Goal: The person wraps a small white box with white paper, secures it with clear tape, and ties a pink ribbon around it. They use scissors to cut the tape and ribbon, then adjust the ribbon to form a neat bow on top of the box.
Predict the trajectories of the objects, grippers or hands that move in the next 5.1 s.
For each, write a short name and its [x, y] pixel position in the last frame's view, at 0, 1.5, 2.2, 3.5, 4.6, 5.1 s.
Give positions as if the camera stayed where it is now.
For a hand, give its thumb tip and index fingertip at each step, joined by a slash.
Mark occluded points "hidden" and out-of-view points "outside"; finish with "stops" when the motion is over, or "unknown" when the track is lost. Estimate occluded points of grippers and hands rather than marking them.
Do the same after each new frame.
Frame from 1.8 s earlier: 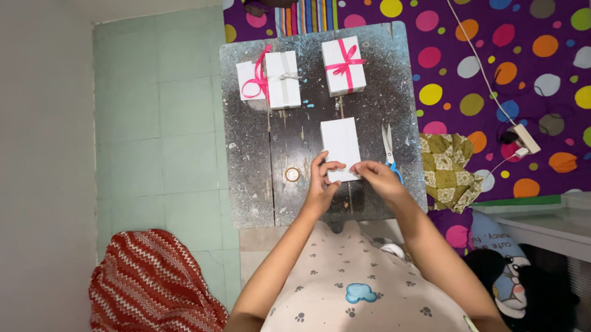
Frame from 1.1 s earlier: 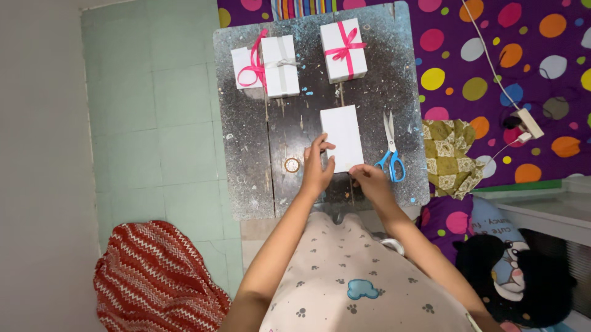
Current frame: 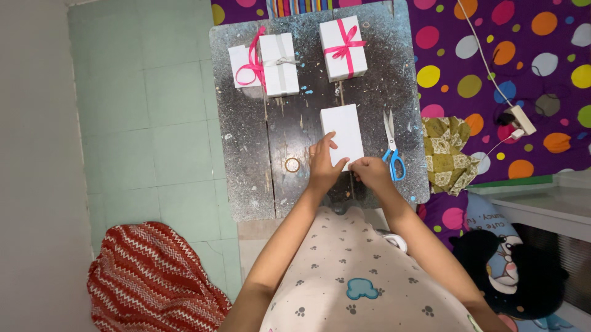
white paper-wrapped box: [342, 137] [343, 136] [343, 135] [340, 135] [334, 123] [334, 123]
pink ribbon: [252, 65] [252, 65] [252, 65] [252, 65] [252, 65] [257, 50]
left hand: [347, 161]/[333, 133] [349, 166]/[343, 127] [324, 129]/[326, 100] [327, 135]/[335, 108] [275, 155]/[265, 140] [240, 63]/[235, 60]
right hand: [352, 165]/[351, 169] [351, 128]/[347, 126] [344, 118]/[343, 120] [337, 115]/[342, 117] [358, 157]/[371, 143] [347, 151]/[360, 133]

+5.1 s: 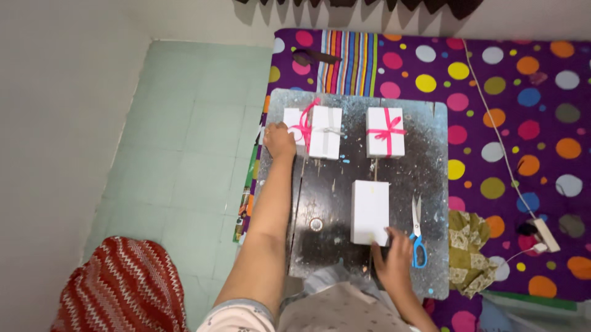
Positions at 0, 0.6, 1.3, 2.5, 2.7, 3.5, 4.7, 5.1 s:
pink ribbon: [305, 125] [351, 110] [400, 271] [342, 245] [344, 245] [397, 212] [357, 176] [353, 182]
blue-handled scissors: [416, 234] [416, 234] [416, 234] [413, 234] [413, 232] [423, 169] stops
roll of clear tape: [316, 225] [316, 225] hidden [305, 195] [304, 192] [408, 150] [409, 167] [409, 167]
left hand: [287, 131]/[282, 128] [352, 111]/[352, 108] [354, 275]/[379, 263] [312, 200]/[299, 189] [310, 196]/[297, 183] [412, 159]/[400, 144] [309, 170]/[302, 170] [310, 177]/[304, 176]
right hand: [374, 243]/[390, 228] [404, 244]/[414, 233] [429, 246]/[432, 254] [396, 251]/[422, 242] [400, 252]/[424, 241] [425, 182]/[442, 182] [413, 184]/[417, 185] [399, 199]/[409, 190]

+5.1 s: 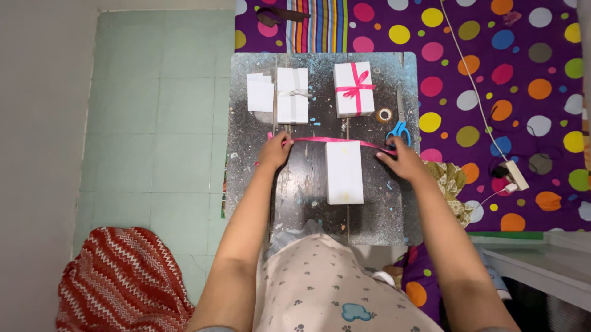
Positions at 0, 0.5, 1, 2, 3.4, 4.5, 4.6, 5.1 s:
white paper-wrapped box: [344, 172] [340, 175] [335, 184] [347, 179] [375, 185] stops
pink ribbon: [334, 140] [358, 159] [351, 159] [312, 169] [319, 177] [385, 157] [384, 149] [351, 110]
left hand: [292, 142]/[286, 141] [314, 158]/[316, 160] [328, 153]/[333, 151] [288, 177]/[287, 176] [280, 176]/[281, 180] [305, 129]/[319, 141] [315, 112]/[333, 127] [356, 89]/[365, 83]
right hand: [381, 153]/[390, 143] [355, 172]/[358, 160] [336, 197]/[355, 163] [355, 176]/[361, 180] [385, 170]/[386, 178] [445, 129]/[424, 133] [444, 113]/[425, 112] [412, 74]/[411, 55]

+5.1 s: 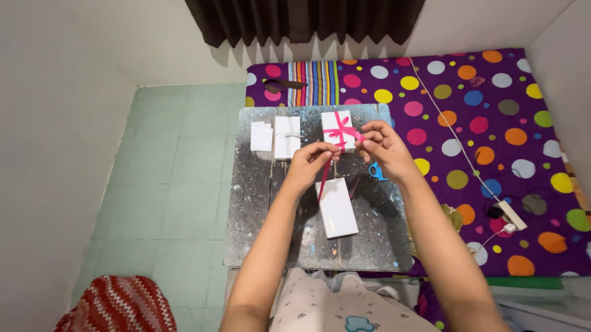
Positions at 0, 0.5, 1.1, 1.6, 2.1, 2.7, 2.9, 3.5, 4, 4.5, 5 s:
pink ribbon: [328, 169] [330, 165] [339, 166] [343, 165] [344, 165] [346, 162] [346, 162] [362, 166] [362, 171] [367, 178] [371, 195]
left hand: [330, 154]/[336, 149] [328, 143]/[331, 141] [345, 147]/[343, 124] [351, 142]/[348, 134] [355, 141]/[353, 133] [354, 139]/[351, 132] [353, 139]/[350, 132] [364, 149]/[354, 140] [363, 152]/[359, 155] [365, 172]/[358, 169] [361, 181]/[361, 179]
right hand: [367, 142]/[364, 130] [359, 149]/[356, 140] [368, 144]/[364, 136] [374, 140]/[372, 138] [372, 136]/[369, 134] [367, 132]/[367, 133] [366, 132]/[368, 134] [363, 130]/[367, 130] [367, 133]/[372, 133] [380, 187]/[381, 186] [362, 167]/[354, 174]

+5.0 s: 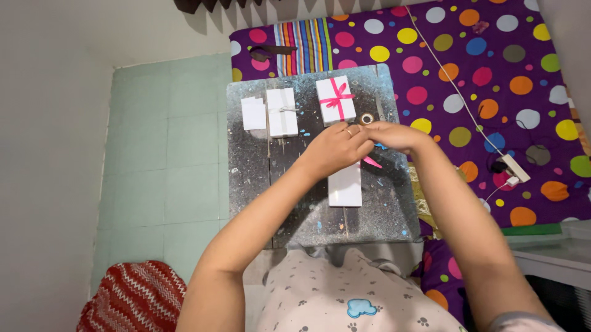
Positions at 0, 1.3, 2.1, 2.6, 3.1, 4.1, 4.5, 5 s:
pink ribbon: [370, 161] [343, 181] [344, 181] [344, 183] [350, 188] [350, 197] [355, 199] [351, 193]
left hand: [360, 148]/[360, 146] [342, 224]/[339, 224] [350, 227]/[355, 233] [348, 233]/[349, 232] [347, 230]/[345, 230] [335, 197]/[330, 186] [343, 203]/[332, 188] [342, 221]/[333, 226]
right hand: [359, 132]/[351, 140] [346, 150]/[353, 152] [336, 149]/[338, 148] [344, 149]/[345, 149] [369, 175]/[368, 179] [371, 186]/[370, 190] [374, 184]/[374, 186] [360, 170]/[359, 170]

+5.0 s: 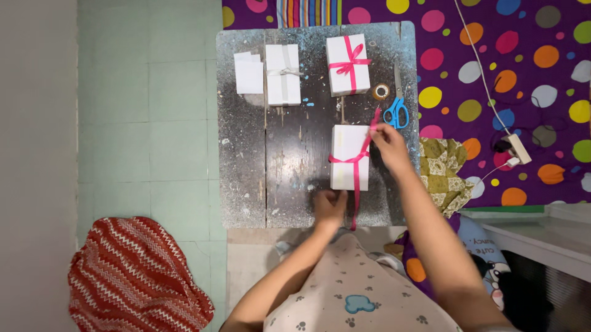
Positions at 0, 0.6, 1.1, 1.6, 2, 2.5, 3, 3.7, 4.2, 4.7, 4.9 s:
pink ribbon: [357, 160] [355, 154] [350, 154] [352, 153] [356, 154] [358, 156] [360, 152] [344, 165] [346, 164] stops
left hand: [345, 191]/[334, 194] [357, 193]/[359, 198] [355, 199]/[357, 205] [358, 200]/[355, 207] [364, 202]/[360, 207] [360, 199]/[356, 202] [345, 194]/[342, 191] [322, 196]/[328, 192] [330, 191]/[334, 191] [339, 190]/[338, 190] [335, 190]/[337, 191]
right hand: [372, 134]/[370, 134] [347, 120]/[346, 119] [347, 111]/[350, 110] [353, 107]/[355, 107] [357, 108]/[357, 108] [352, 113]/[355, 116] [358, 109]/[357, 112] [365, 127]/[362, 130] [373, 140]/[374, 138] [371, 162]/[369, 166] [364, 168]/[366, 170]

